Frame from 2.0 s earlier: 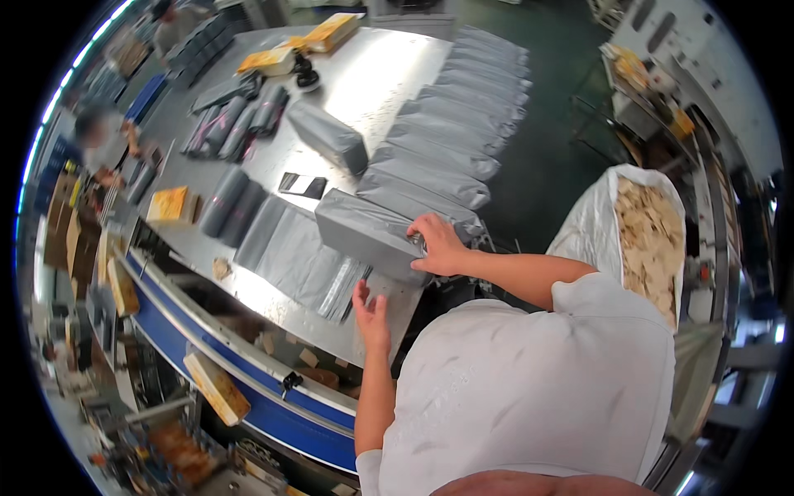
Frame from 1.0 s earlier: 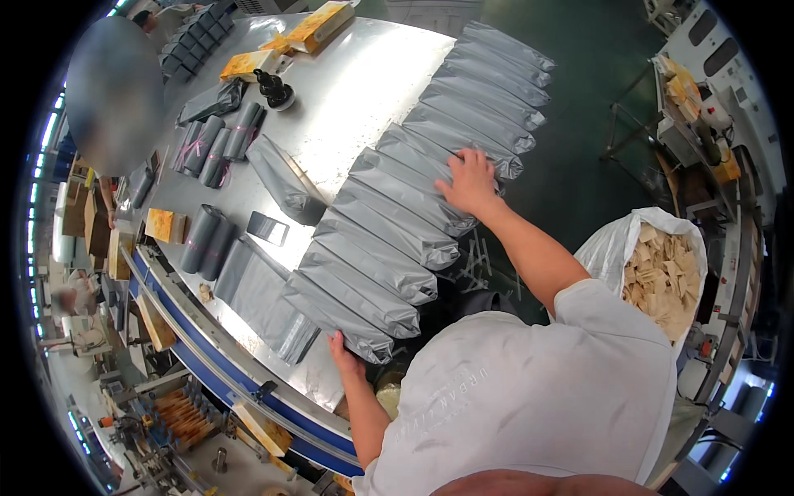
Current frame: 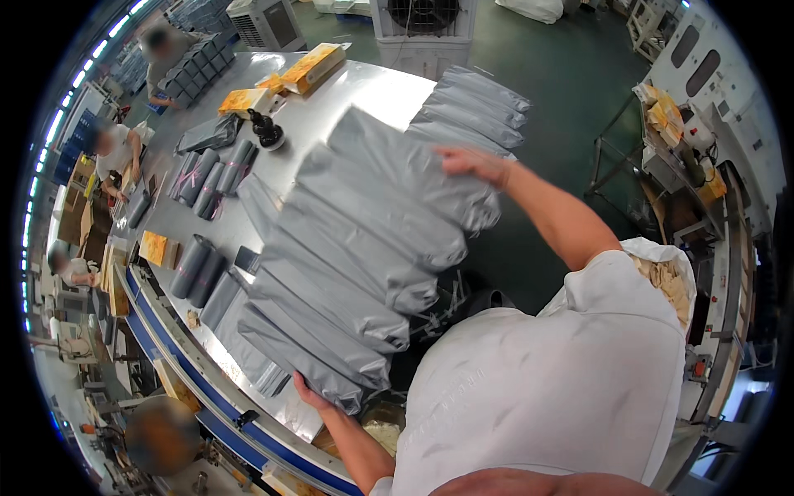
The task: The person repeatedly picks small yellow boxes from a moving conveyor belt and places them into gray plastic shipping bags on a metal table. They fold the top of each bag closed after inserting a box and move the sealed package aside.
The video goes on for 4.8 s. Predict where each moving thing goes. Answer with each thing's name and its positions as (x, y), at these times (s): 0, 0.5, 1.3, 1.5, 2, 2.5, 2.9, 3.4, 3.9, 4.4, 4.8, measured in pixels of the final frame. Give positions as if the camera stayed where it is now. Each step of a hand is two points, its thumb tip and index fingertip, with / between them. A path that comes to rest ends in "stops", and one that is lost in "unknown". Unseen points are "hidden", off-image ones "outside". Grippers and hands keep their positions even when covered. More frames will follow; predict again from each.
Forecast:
sealed gray package: (298, 360) (416, 215) (381, 213) (407, 190) hidden hidden hidden hidden hidden hidden hidden
row of sealed gray packages: (366, 248) (476, 116) (455, 115) (455, 122) stops
yellow floral box: hidden hidden hidden hidden outside outside outside (301, 489) (223, 423) (299, 391) (306, 382)
left hand: (293, 374)/(299, 354) (417, 211)/(420, 213) (399, 228)/(402, 229) (447, 297)/(435, 302) (422, 399)/(426, 402) (448, 435)/(457, 434) (395, 465)/(391, 471) (305, 476)/(281, 476) (223, 415)/(192, 397) (264, 362)/(251, 350) (267, 350)/(250, 347)
right hand: (444, 168)/(424, 156) (513, 68)/(506, 77) (508, 72)/(492, 82) (539, 148)/(538, 155) (425, 303)/(418, 299) (316, 381)/(310, 380) (325, 412)/(321, 412) (319, 404)/(316, 399) (273, 400)/(258, 378) (295, 347)/(279, 338) (290, 351)/(267, 344)

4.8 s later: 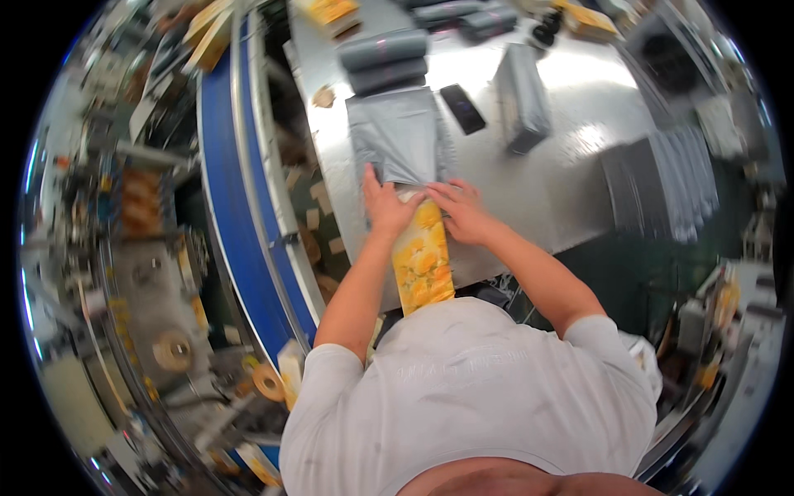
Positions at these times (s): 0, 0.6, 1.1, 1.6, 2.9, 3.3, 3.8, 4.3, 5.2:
gray plastic shipping bag: (399, 143) (405, 149) (411, 181) (416, 182) (413, 163) (492, 199) (616, 196) stops
yellow floral box: hidden hidden hidden hidden hidden hidden (284, 354) (254, 295) (433, 237)
left hand: (416, 195)/(393, 177) (389, 214)/(384, 211) (400, 270)/(395, 272) (400, 274)/(403, 272) (387, 208)/(378, 208) (460, 277)/(464, 256) (421, 274)/(419, 265) (278, 325)/(254, 317) (418, 267)/(399, 242)
right hand: (448, 217)/(431, 192) (452, 209)/(457, 210) (468, 269)/(471, 267) (410, 278)/(413, 273) (453, 198)/(460, 191) (528, 238)/(532, 214) (584, 216)/(602, 199) (468, 249)/(462, 235) (439, 223)/(451, 201)

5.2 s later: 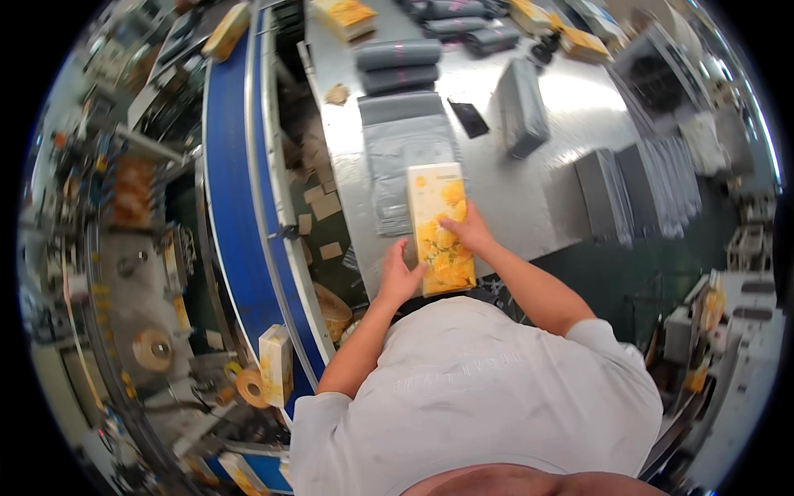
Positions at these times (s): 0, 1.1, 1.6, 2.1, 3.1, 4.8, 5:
yellow floral box: (440, 229) (423, 249) (422, 241) hidden hidden hidden hidden
gray plastic shipping bag: (403, 155) (411, 144) (412, 145) (431, 181) (449, 204) (439, 192) (444, 188)
left hand: (422, 262)/(404, 237) (414, 206)/(388, 189) (380, 208)/(374, 197) (395, 250)/(388, 254) (437, 275)/(430, 259) (430, 266)/(425, 266) (426, 267)/(427, 258)
right hand: (444, 219)/(454, 200) (453, 223)/(439, 198) (445, 201)/(448, 201) (470, 246)/(468, 247) (484, 288)/(488, 286) (525, 323)/(524, 317) (540, 318)/(536, 308)

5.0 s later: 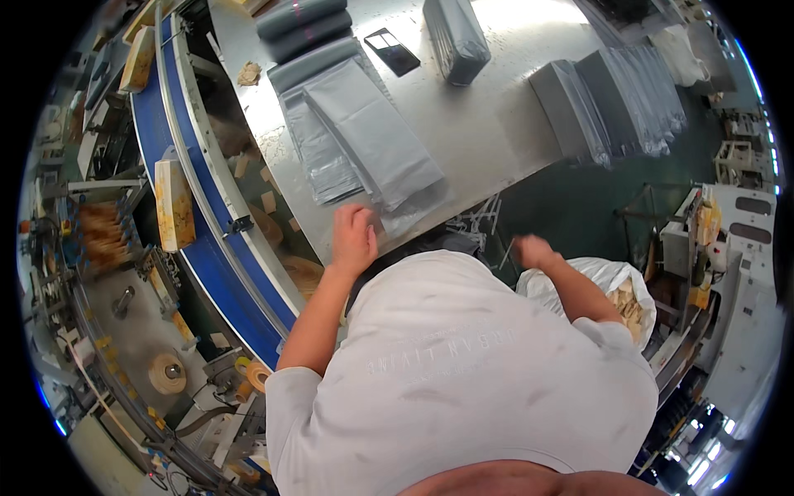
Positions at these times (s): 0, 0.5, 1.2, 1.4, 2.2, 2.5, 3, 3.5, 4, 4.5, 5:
gray plastic shipping bag: (375, 136) (361, 127) (365, 120) (435, 129) (552, 118) stops
yellow floral box: hidden hidden hidden hidden (248, 345) (238, 306) (291, 201) (365, 197) (380, 194) (370, 191) hidden
gray plastic shipping bag: hidden hidden hidden (340, 123) (340, 123) (340, 123) (340, 123) (331, 100) (329, 88) (323, 105) (373, 176)
left hand: (375, 225)/(373, 216) (366, 219)/(368, 213) (391, 186)/(364, 161) (409, 215)/(406, 188) (270, 311)/(247, 307) (253, 314)/(232, 311) (294, 227)/(274, 217) (329, 155)/(301, 135) (349, 143)/(326, 129) (327, 176)/(310, 164) (365, 249)/(362, 246)
right hand: (520, 251)/(514, 240) (438, 181)/(431, 179) (401, 148)/(412, 138) (481, 154)/(484, 144) (423, 205)/(410, 190) (428, 189)/(421, 175) (384, 202)/(382, 172) (387, 149)/(375, 128) (392, 149)/(367, 130) (379, 140)/(380, 138) (429, 230)/(432, 228)

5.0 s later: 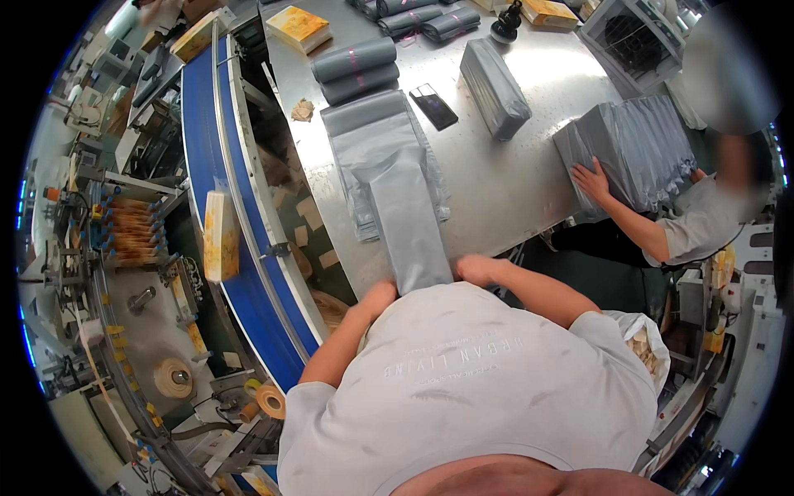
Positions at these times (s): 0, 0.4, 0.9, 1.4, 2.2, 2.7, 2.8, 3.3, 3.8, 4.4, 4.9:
gray plastic shipping bag: (409, 221) (402, 180) (406, 184) (397, 175) (394, 163) (517, 204) (558, 183) (583, 169) stops
yellow floral box: hidden hidden hidden hidden hidden hidden hidden (323, 411) (323, 411) (253, 311) (230, 265)
left hand: (397, 287)/(393, 284) (392, 267)/(390, 270) (398, 271)/(395, 268) (394, 259)/(402, 252) (395, 221)/(376, 215) (428, 263)/(428, 257) (425, 262)/(425, 257) (410, 276)/(409, 270) (362, 318)/(358, 315) (268, 321)/(249, 314) (234, 264)/(220, 272)
right hand: (458, 274)/(460, 273) (430, 266)/(432, 263) (458, 283)/(462, 281) (471, 242)/(456, 233) (424, 200)/(435, 185) (561, 227)/(562, 200) (589, 218)/(597, 196) (504, 123)/(508, 96) (572, 154)/(587, 124) (525, 242)/(522, 221) (408, 252)/(397, 239)

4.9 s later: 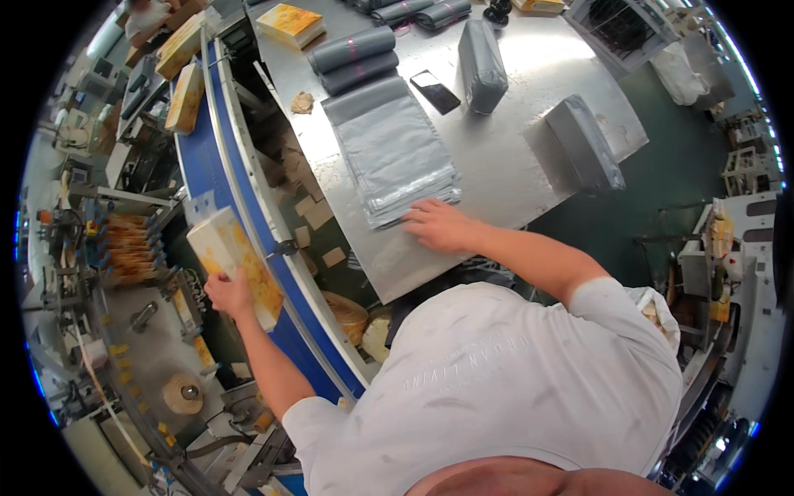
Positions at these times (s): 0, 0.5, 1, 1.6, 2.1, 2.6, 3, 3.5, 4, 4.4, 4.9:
yellow floral box: (236, 268) (378, 214) (440, 208) (454, 223) (436, 218) hidden hidden hidden hidden hidden hidden
gray plastic shipping bag: (393, 155) (393, 155) (393, 155) (389, 130) (373, 137) (414, 195) (415, 171) (403, 162) (405, 167) (398, 153) (390, 143)
thin adhesive liner strip: hidden hidden hidden hidden hidden hidden (434, 254) (406, 255) (537, 280) hidden hidden
left hand: (239, 269)/(225, 278) (361, 237)/(351, 236) (402, 173)/(371, 166) (427, 188)/(397, 187) (387, 190)/(380, 190) (423, 272)/(422, 266) (414, 260)/(407, 264) (408, 257)/(409, 258) (397, 254)/(400, 243) (399, 240)/(400, 235) (392, 197)/(373, 193)
right hand: (422, 238)/(409, 225) (422, 218)/(407, 195) (451, 170)/(439, 158) (464, 180)/(442, 166) (443, 166)/(441, 167) (488, 251)/(488, 250) (465, 256)/(461, 250) (412, 255)/(410, 248) (544, 262)/(542, 256) (466, 210)/(458, 208) (424, 175)/(431, 158)

